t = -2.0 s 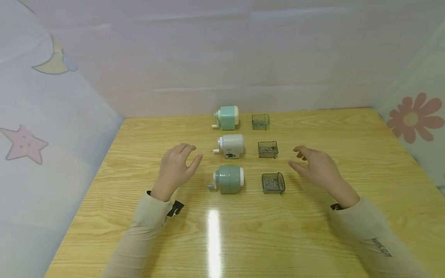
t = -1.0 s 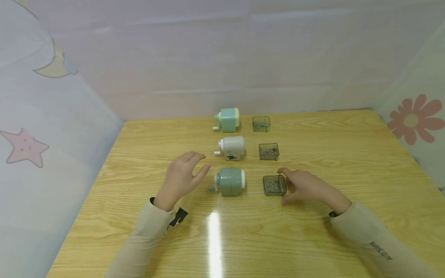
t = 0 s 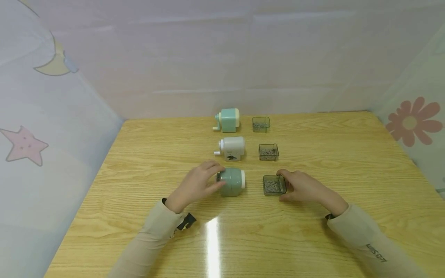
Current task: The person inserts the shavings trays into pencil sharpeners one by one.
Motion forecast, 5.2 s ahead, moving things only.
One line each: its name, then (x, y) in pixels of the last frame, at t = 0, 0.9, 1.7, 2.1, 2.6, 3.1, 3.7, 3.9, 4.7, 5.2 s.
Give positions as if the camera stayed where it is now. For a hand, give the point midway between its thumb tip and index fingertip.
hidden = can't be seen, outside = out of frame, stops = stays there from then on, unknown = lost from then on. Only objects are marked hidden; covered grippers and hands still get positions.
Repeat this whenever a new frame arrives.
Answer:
translucent green shavings tray: (274, 185) (268, 185) (262, 184) (259, 184) (257, 184) (254, 185) (253, 186) (252, 186) stops
right hand: (283, 188) (277, 187) (271, 186) (268, 186) (265, 186) (261, 187) (261, 188) (260, 188) (257, 187) (254, 187)

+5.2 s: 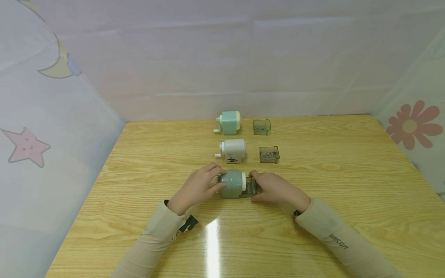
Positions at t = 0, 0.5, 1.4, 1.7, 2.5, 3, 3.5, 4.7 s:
right hand: (254, 189) (252, 188) (248, 188) (247, 189) (246, 191) stops

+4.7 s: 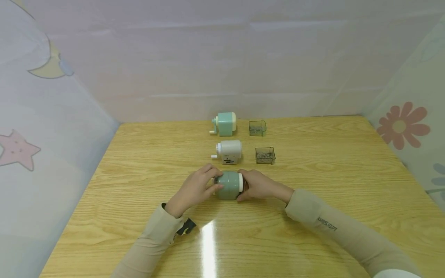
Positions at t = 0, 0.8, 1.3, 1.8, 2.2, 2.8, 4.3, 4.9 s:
left hand: (228, 182) (226, 179) (218, 167) (214, 163) (212, 163) (210, 164) (218, 149) (227, 146)
right hand: (240, 191) (243, 188) (258, 181) (277, 171) (282, 160) (279, 155) (276, 158) (275, 157)

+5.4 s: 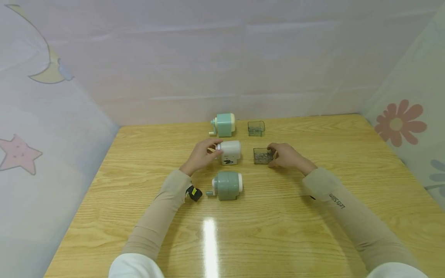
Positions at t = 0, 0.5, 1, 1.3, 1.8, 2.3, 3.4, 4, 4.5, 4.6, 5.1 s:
translucent gray shavings tray: (263, 156) (261, 156) (257, 155) (255, 155) (251, 156) (249, 156) (247, 156) stops
right hand: (272, 157) (269, 157) (266, 156) (263, 156) (259, 156) (256, 156) (253, 156) (251, 156) (249, 156) stops

